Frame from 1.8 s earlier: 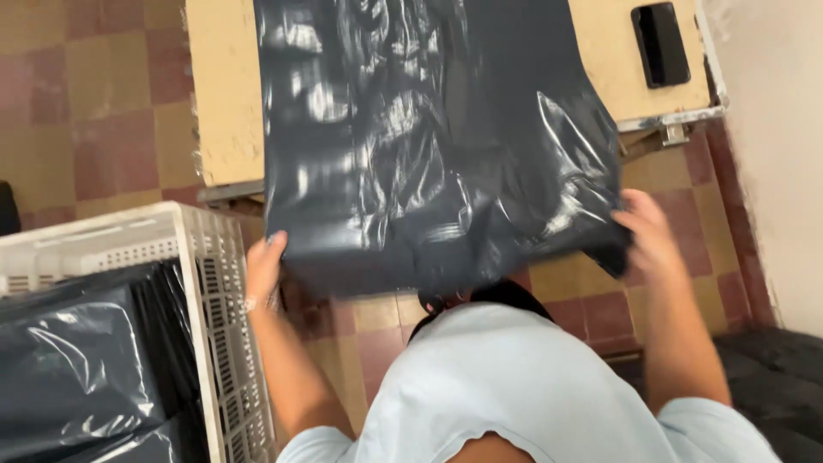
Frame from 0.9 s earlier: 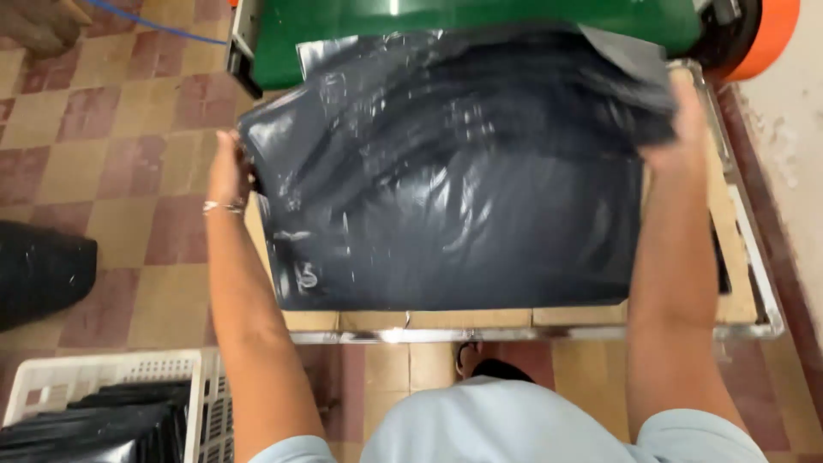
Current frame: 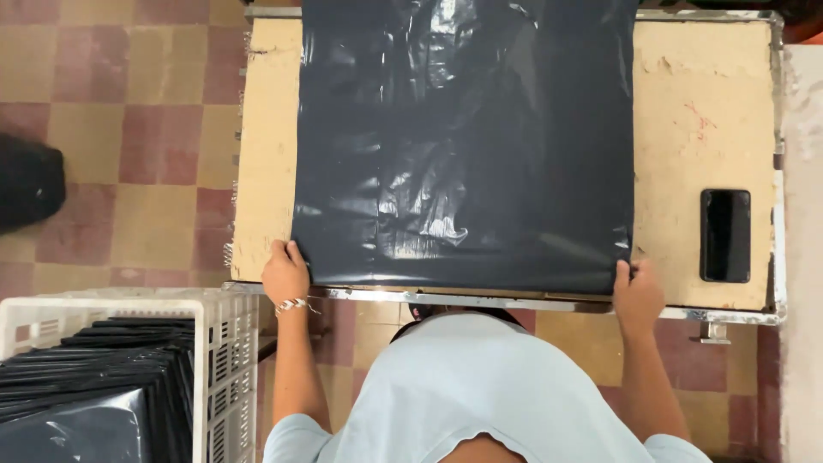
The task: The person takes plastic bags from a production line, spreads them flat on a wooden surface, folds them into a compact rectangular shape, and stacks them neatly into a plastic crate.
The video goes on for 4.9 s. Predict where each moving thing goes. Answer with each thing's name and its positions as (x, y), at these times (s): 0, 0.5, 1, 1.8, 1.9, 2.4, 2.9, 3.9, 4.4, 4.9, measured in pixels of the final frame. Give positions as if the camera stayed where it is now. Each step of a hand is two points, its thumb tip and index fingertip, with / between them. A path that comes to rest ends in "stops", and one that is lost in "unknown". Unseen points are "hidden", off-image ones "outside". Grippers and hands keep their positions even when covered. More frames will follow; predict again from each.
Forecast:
bundle of black plastic bags: (465, 135) (456, 139) (452, 126) (465, 116) (463, 115) (454, 153) (456, 161) (477, 156) (462, 206) (459, 206)
left hand: (296, 243)/(289, 247) (385, 253)/(364, 215) (404, 145)/(390, 112) (446, 93)/(442, 62) (449, 83)/(446, 53) (370, 98)/(359, 88) (279, 109)/(279, 92) (335, 68)/(339, 60) (333, 254)/(337, 241) (427, 240)/(420, 205)
right hand: (622, 261)/(634, 266) (521, 255)/(540, 222) (498, 157)/(523, 122) outside (585, 0)/outside (612, 99)/(595, 100) (634, 125)/(614, 121) (603, 64)/(611, 57) (602, 255)/(595, 262) (430, 249)/(440, 208)

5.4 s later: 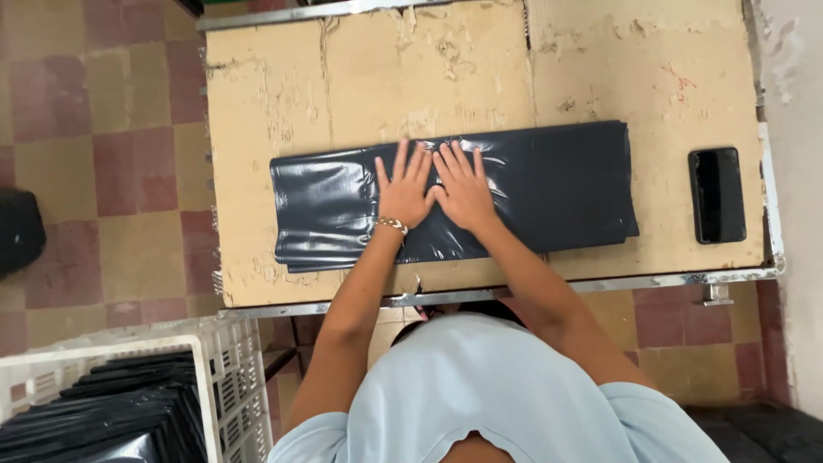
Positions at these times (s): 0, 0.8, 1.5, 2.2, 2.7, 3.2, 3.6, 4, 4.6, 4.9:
bundle of black plastic bags: (453, 193) (464, 226) (539, 209) (527, 221) (293, 347) outside outside outside outside outside
left hand: (433, 189)/(424, 151) (407, 297)/(400, 290) (447, 199)/(435, 203) (518, 173)/(516, 154) (270, 451)/(249, 446) outside outside outside outside outside
right hand: (437, 186)/(440, 150) (401, 304)/(399, 275) (518, 275)/(514, 270) (570, 249)/(573, 240) (378, 289)/(375, 274) outside outside outside outside outside

